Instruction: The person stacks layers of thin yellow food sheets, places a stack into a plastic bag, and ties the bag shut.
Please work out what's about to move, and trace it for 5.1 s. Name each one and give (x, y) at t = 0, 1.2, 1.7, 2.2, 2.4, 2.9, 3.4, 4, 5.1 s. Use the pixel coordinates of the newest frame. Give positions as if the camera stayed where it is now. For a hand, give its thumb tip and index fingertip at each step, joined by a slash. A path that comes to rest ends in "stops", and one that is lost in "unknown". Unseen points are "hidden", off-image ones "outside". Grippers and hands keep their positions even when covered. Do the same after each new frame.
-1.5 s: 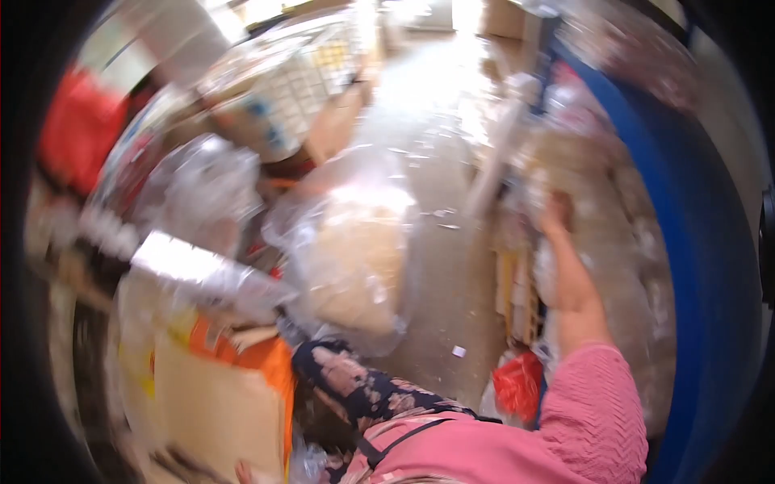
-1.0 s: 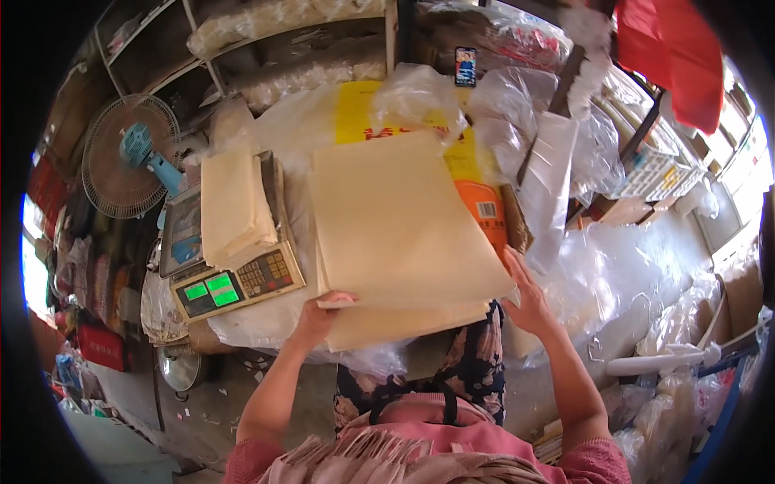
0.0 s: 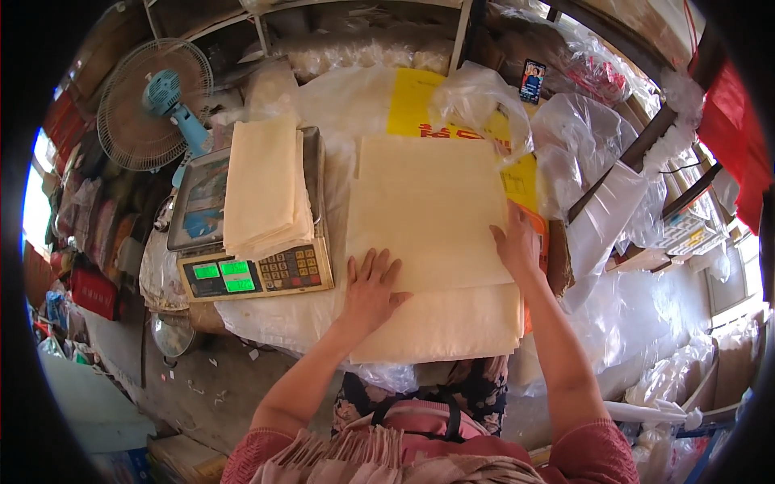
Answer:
thin yellow tofu sheet: (430, 224) (423, 259) (426, 268) (437, 253) (440, 252) (357, 185) (274, 170) stops
loose clear plastic bag: (481, 106) (481, 106) (481, 106) (481, 106) (481, 106) (481, 106) (481, 106) (482, 109) (499, 174)
left hand: (407, 295)/(396, 262) (377, 304)/(368, 280) (369, 297)/(369, 279) (410, 251)/(400, 230) (409, 247)/(397, 225) (341, 249)/(298, 184) (271, 200)/(258, 162) (421, 268)/(419, 234) (405, 266)/(404, 257)
right hand: (496, 227)/(511, 203) (482, 295)/(486, 292) (482, 320)/(476, 278) (476, 256)/(489, 223) (483, 256)/(497, 226) (422, 258)/(428, 214) (469, 255)/(463, 247) (462, 119)/(475, 113) (486, 286)/(478, 287)

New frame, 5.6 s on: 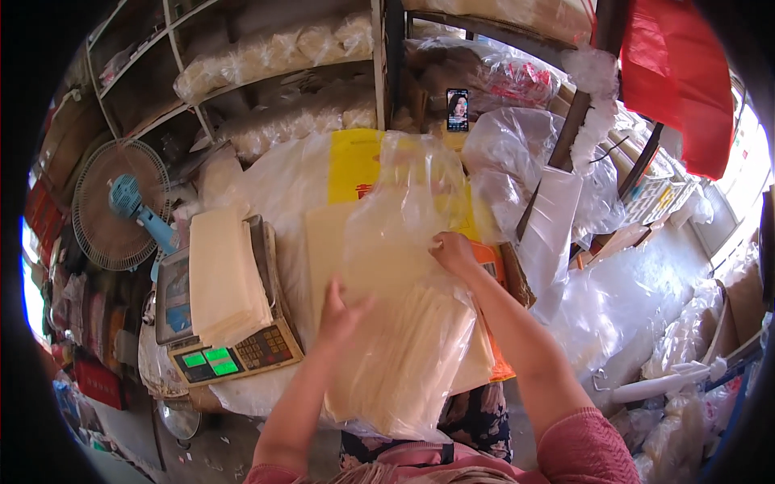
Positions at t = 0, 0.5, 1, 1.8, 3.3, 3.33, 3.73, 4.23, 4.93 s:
loose clear plastic bag: (409, 200) (437, 198) (410, 245) (485, 196) (491, 210) stops
clear plastic packing bag: (406, 357) (410, 343) (410, 343) (410, 343) (395, 299) (388, 293) (371, 270) (380, 307) (384, 267)
bundle of folded tofu sheets: (403, 359) (407, 351) (407, 351) (407, 351) (386, 299) (378, 293) (360, 271) (383, 302) (378, 264)
left hand: (372, 300)/(336, 276) (406, 262)/(406, 245) (409, 262)/(409, 240) (383, 305)/(385, 283) (371, 322)/(365, 320) (363, 318)/(358, 317) (340, 334)/(330, 320) (338, 346)/(308, 313) (345, 293)/(334, 269)
right hand: (424, 250)/(441, 222) (430, 250)/(430, 235) (414, 264)/(417, 225) (489, 223)/(492, 227) (418, 292)/(417, 282) (418, 289)/(416, 280) (439, 317)/(444, 303) (376, 382)/(373, 370) (436, 315)/(439, 304)

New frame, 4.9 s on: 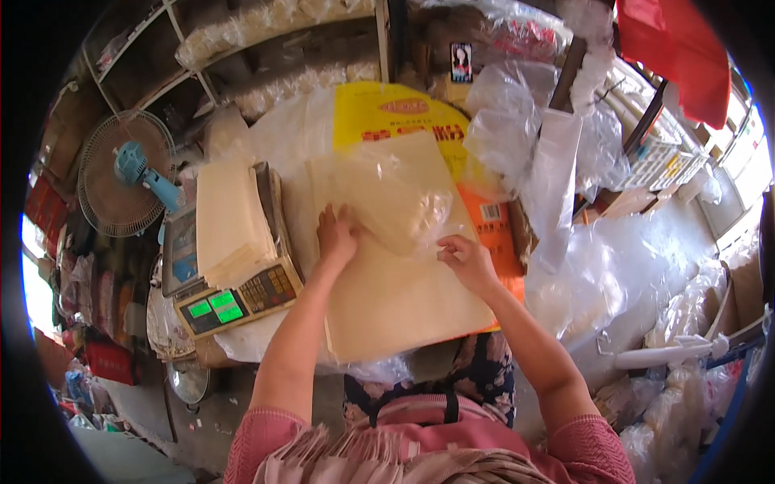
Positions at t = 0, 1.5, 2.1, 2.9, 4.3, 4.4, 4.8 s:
left hand: (354, 230)/(344, 207) (416, 259)/(415, 255) (410, 259)/(407, 257) (405, 262)/(401, 261) (375, 257)/(370, 243) (380, 263)/(375, 247) (380, 265)/(381, 245)
right hand: (445, 250)/(448, 239) (428, 260)/(433, 259) (430, 267)/(437, 264) (434, 284)/(433, 283) (423, 266)/(423, 259) (417, 273)/(417, 264) (429, 267)/(428, 265)

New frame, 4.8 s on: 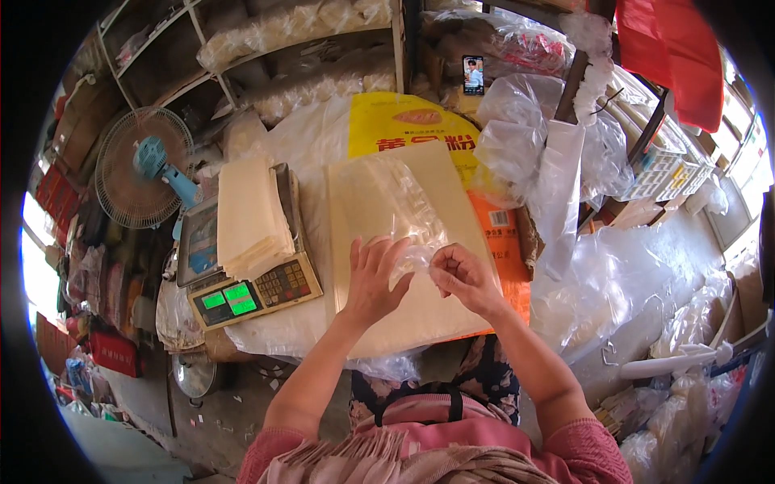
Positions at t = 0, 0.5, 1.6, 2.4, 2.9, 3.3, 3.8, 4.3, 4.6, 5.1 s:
clear plastic packing bag: (400, 215) (390, 230) (391, 226) (384, 226) (368, 266) (389, 208) (376, 208) (386, 231) (383, 245) (399, 258)
bundle of folded tofu sheets: (395, 208) (384, 219) (388, 214) (383, 229) (371, 254) (389, 196) (374, 190) (380, 195) (371, 195) (358, 201)
left hand: (392, 264)/(393, 245) (351, 269)/(356, 268) (399, 298)/(407, 276) (366, 301)/(353, 264) (347, 298)/(322, 236) (361, 206)/(343, 171) (320, 193)/(306, 188) (347, 244)/(337, 235) (339, 244)/(310, 211) (381, 254)/(359, 236)
right hand: (438, 267)/(437, 265) (468, 269)/(465, 253) (417, 258)/(427, 232) (403, 262)/(404, 252) (429, 267)/(417, 276) (430, 202)/(448, 166) (402, 197)/(395, 136) (405, 189)/(399, 136) (400, 198)/(393, 155) (396, 239)/(390, 199)

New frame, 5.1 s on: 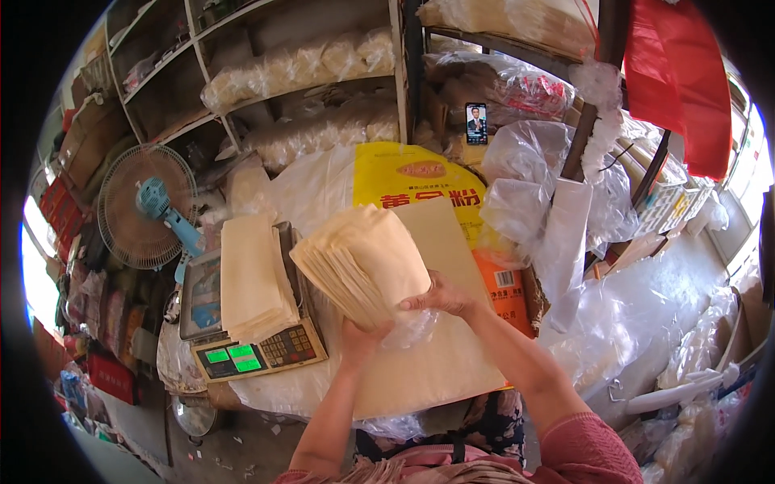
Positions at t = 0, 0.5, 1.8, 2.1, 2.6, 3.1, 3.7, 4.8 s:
clear plastic packing bag: (406, 327) (363, 348) (529, 172) (520, 184) (515, 189) stops
bundle of folded tofu sheets: (363, 266) (229, 212) (196, 292) (196, 293) stops
small bunch of folded tofu sheets: hidden hidden hidden hidden (189, 191) (393, 306) (243, 274) (258, 265)
left hand: (387, 321)/(365, 300) (199, 275)/(213, 251) (212, 291)/(190, 283) (184, 288)/(182, 278) (157, 277)/(148, 243) (321, 332)/(318, 308) (216, 242)/(222, 223) (279, 259)/(273, 234)
right hand: (403, 311)/(396, 265) (390, 327)/(382, 288) (527, 202)/(547, 179) (505, 183)/(518, 152) (457, 254)/(441, 250) (432, 321)/(420, 290) (268, 261)/(266, 257) (337, 318)/(338, 301)

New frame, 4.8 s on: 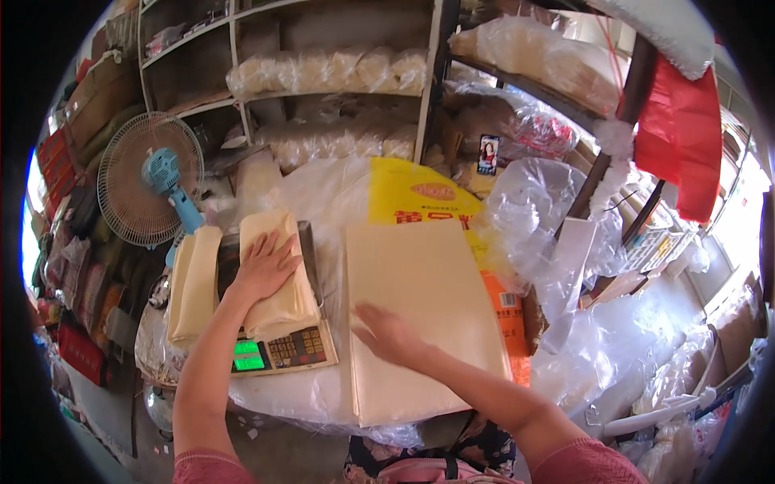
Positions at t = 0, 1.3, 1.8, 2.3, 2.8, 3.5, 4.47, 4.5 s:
thin yellow tofu sheet: (421, 312) (421, 327) (421, 325) (420, 308) (412, 285) (426, 321) (408, 317) (408, 316)
left hand: (295, 265)/(289, 239) (365, 401)/(367, 402) (368, 405)/(367, 390) (362, 417)/(369, 398) (397, 381)/(391, 363) (388, 366)/(395, 351) (398, 381)/(388, 358) (397, 380)/(388, 358)
right hand: (356, 332)/(357, 315) (421, 401)/(420, 397) (392, 415)/(388, 392) (403, 371)/(402, 358) (424, 319)/(419, 310) (451, 397)/(433, 380) (472, 327)/(481, 305) (468, 333)/(476, 311)

